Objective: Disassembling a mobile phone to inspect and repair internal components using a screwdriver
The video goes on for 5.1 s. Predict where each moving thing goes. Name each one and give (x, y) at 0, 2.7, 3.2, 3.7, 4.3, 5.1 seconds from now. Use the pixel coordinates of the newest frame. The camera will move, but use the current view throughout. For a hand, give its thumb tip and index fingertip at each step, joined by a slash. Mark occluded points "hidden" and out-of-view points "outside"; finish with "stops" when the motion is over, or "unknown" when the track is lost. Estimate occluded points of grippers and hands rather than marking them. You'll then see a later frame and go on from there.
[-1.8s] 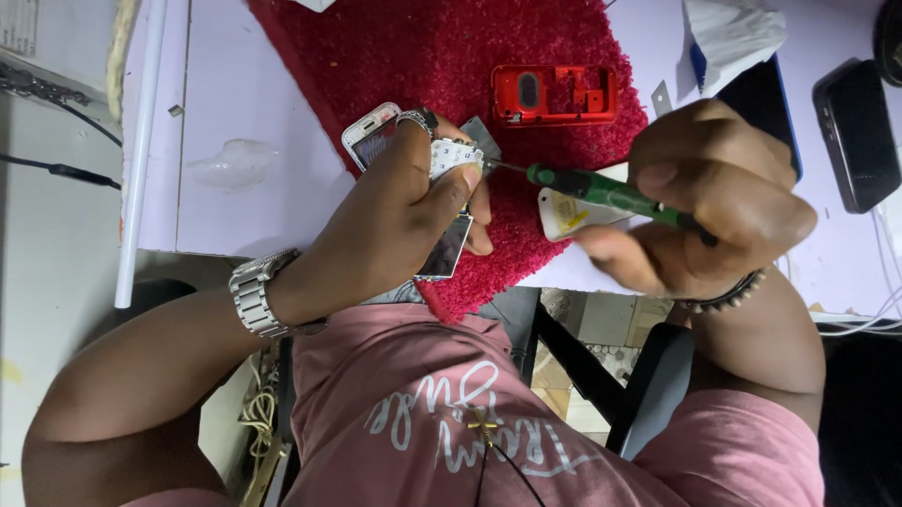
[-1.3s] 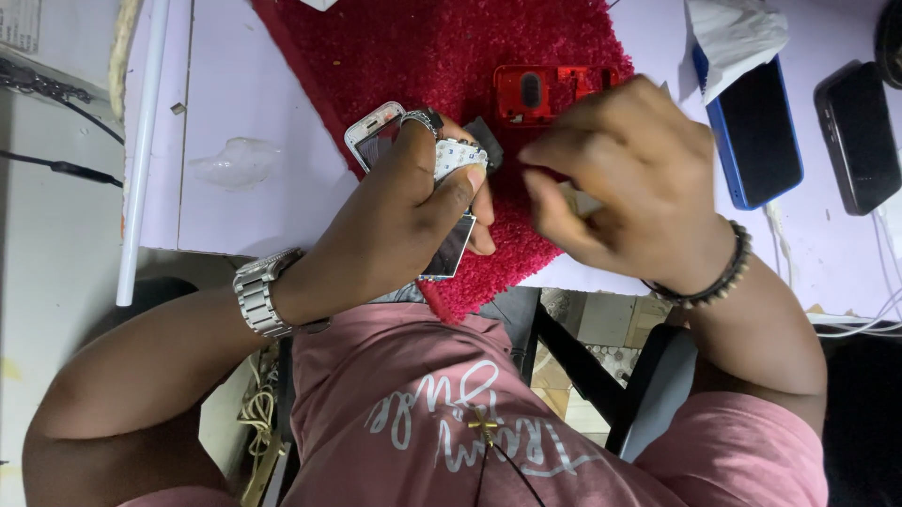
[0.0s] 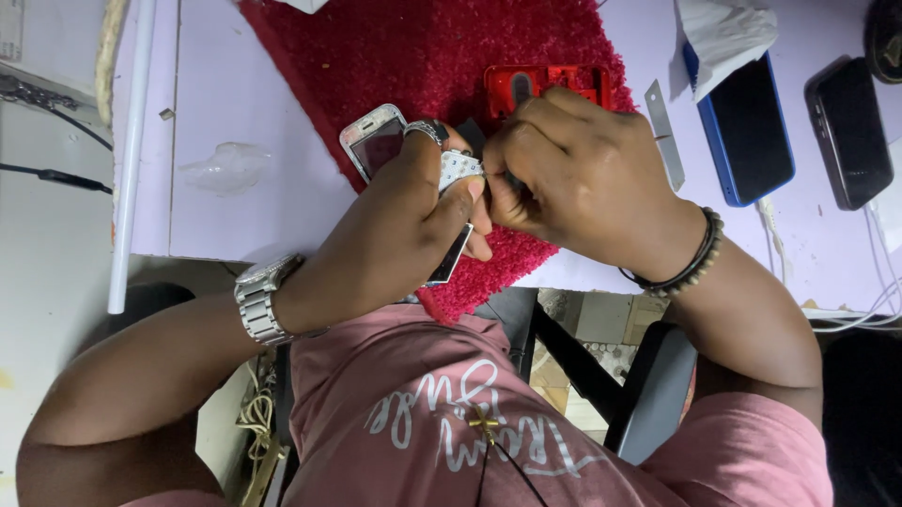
green and black screwdriver: hidden hidden hidden hidden (710, 242) (592, 278)
phone circuit board with screen: (454, 211) (426, 188) (336, 224) (332, 221) (340, 216) (339, 215)
clear plastic container of small parts: hidden hidden (511, 268) (509, 228) (512, 241) (512, 241)
left hand: (470, 180)/(459, 196) (451, 134)/(435, 133) (362, 170)/(342, 138) (361, 171)/(337, 157) (367, 176)/(355, 158) (362, 173)/(349, 161)
right hand: (499, 149)/(508, 161) (810, 142)/(813, 139) (558, 309)/(543, 297) (516, 291)/(537, 258) (723, 282)/(707, 204) (580, 284)/(568, 274)

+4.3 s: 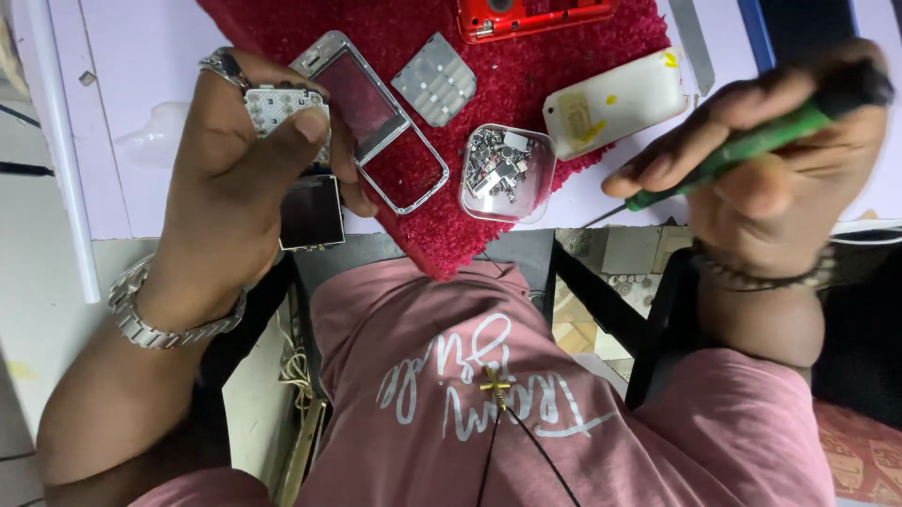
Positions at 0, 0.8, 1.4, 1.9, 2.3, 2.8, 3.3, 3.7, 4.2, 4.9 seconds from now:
green and black screwdriver: (744, 146) (599, 207) (706, 198) (672, 181) (642, 184) (587, 204) (711, 175) (739, 165) (675, 157) (668, 160)
right hand: (760, 195)/(742, 97) (585, 216)/(572, 205) (645, 197)/(632, 188) (691, 151)/(643, 159) (619, 210)/(571, 188) (577, 223)/(545, 208) (773, 170)/(687, 159) (751, 243)/(790, 119) (655, 169)/(692, 152) (648, 171)/(675, 152)

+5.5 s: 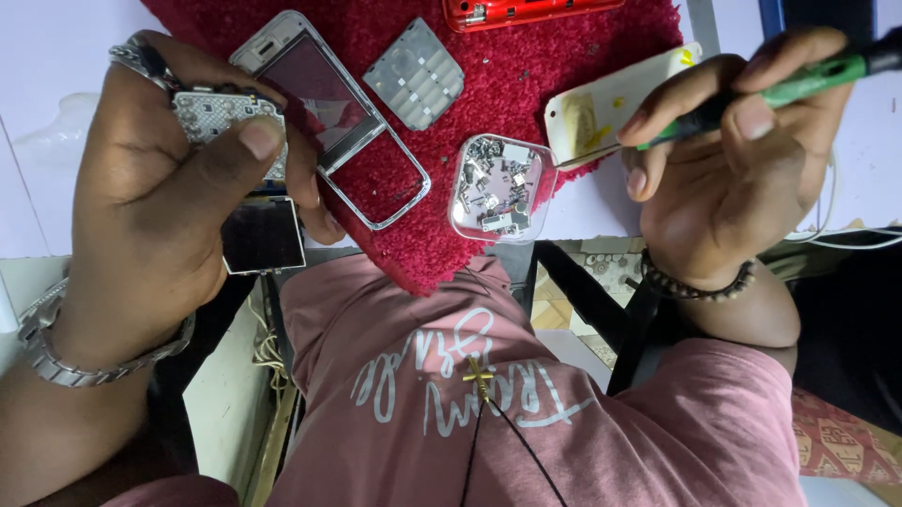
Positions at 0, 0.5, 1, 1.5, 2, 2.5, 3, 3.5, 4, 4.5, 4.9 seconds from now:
green and black screwdriver: (726, 110) (693, 141) (686, 145) (702, 127) (770, 80) (627, 71) (594, 81) (585, 95) (587, 106) (590, 109) (593, 112)
phone circuit board with screen: (248, 184) (249, 184) (248, 184) (253, 185) (344, 212) (350, 195) stops
left hand: (272, 128)/(250, 99) (273, 132)/(249, 100) (272, 130)/(239, 99) (273, 125)/(252, 101) (370, 152)/(370, 148) (384, 141)/(348, 164) (381, 136)/(364, 165) (380, 139)/(370, 162) (380, 130)/(353, 150) stops
right hand: (742, 100)/(751, 85) (685, 153)/(708, 123) (676, 156)/(695, 126) (703, 130)/(716, 106) outside/(781, 118) (659, 67)/outside (619, 69)/outside (620, 87)/(773, 11) (616, 99)/(779, 36) (613, 98)/(778, 53) (613, 108)/(783, 52)

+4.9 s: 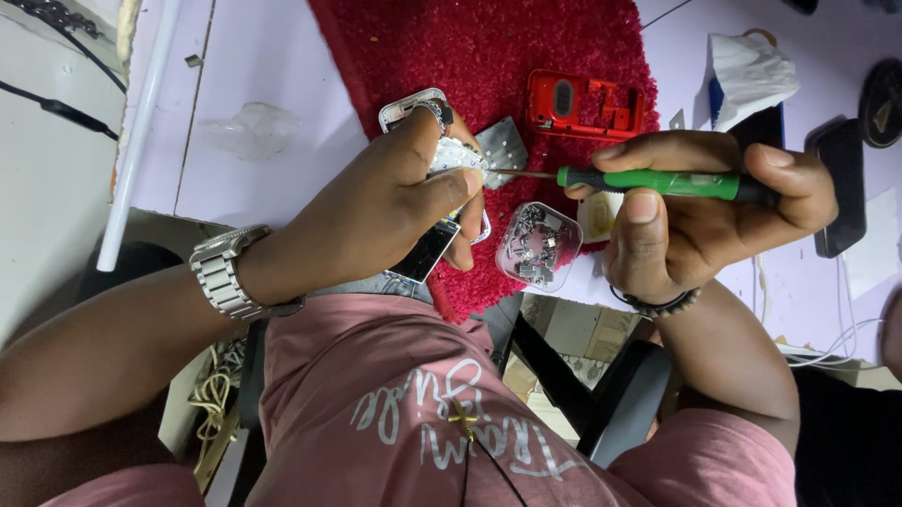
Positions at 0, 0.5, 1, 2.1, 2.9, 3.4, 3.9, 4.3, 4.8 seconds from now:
green and black screwdriver: (641, 182) (638, 190) (619, 217) (578, 247) (559, 203) (546, 204) (539, 227) (559, 221) (555, 200)
left hand: (477, 173)/(452, 185) (477, 170)/(445, 181) (473, 174)/(450, 201) (469, 180)/(465, 178) (476, 168)/(451, 177) (465, 169)/(450, 173) (472, 169)/(467, 155) (472, 172)/(452, 168) (472, 167)/(467, 157)
right hand: (651, 183)/(756, 163) (647, 190)/(754, 180) (709, 232)/(596, 191) (553, 274)/(653, 298) (574, 228)/(602, 228) (524, 256)/(578, 203) (493, 250)/(577, 262) (560, 254)/(585, 251) (525, 214)/(583, 206)

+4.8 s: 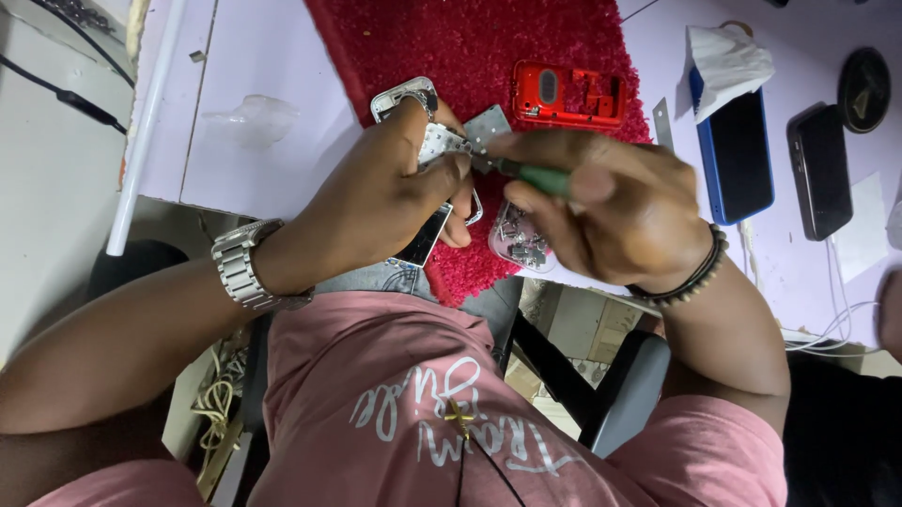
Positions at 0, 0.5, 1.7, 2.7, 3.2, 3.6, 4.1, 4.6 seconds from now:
green and black screwdriver: (540, 177) (541, 191) (550, 179) hidden hidden (661, 120) (666, 122) (677, 145)
phone circuit board with screen: (431, 194) (432, 197) (433, 197) (437, 239) (467, 214) (490, 154) (492, 152) (484, 141)
left hand: (463, 157)/(459, 148) (462, 164)/(465, 147) (467, 158)/(451, 158) (490, 205)/(498, 169) (461, 167)/(521, 128) (378, 96)/(482, 109) (440, 136)/(463, 101) (446, 173)/(438, 68)
right hand: (514, 194)/(564, 179) (501, 210)/(485, 220) (510, 213)/(580, 172) (532, 205)/(542, 181) (548, 184)/(571, 151) (591, 113)/(635, 69) (615, 114)/(638, 77) (654, 148)/(645, 112)

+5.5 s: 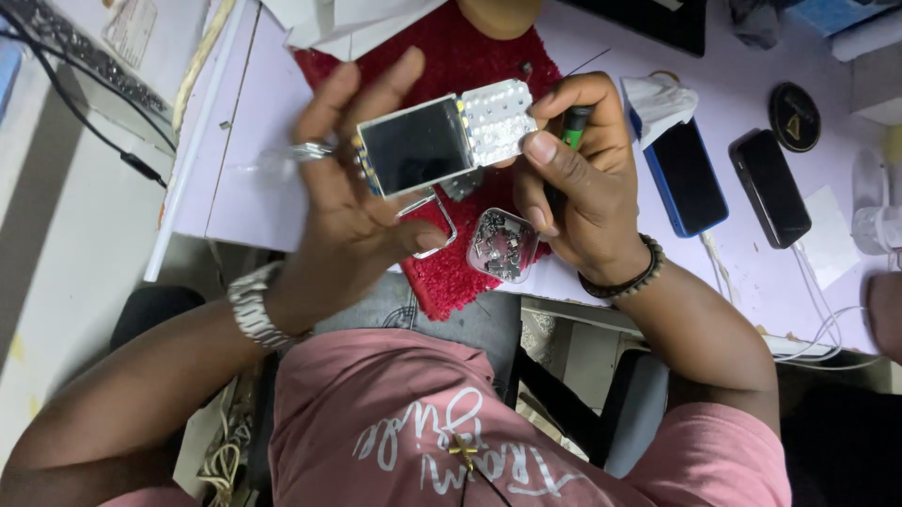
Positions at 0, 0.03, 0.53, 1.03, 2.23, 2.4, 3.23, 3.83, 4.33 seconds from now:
green and black screwdriver: (572, 134) (569, 139) hidden hidden hidden hidden hidden (547, 87) hidden
phone circuit board with screen: (448, 137) (446, 138) (464, 119) (367, 222) (513, 119) (445, 127) (429, 102) (445, 147) (415, 123)
silver phone front frame: (426, 218) (426, 218) (426, 218) (426, 218) (661, 75) (600, 97) (523, 93) (501, 134) hidden
left hand: (432, 237)/(350, 70) (437, 235)/(362, 78) (449, 164)/(451, 96) (341, 257)/(369, 166) (485, 113)/(539, 99) (432, 131)/(449, 65) (447, 160)/(421, 63) (447, 184)/(437, 84) (375, 103)/(434, 83)
right hand: (532, 138)/(544, 116) (530, 139)/(544, 118) (603, 90)/(587, 91) unknown

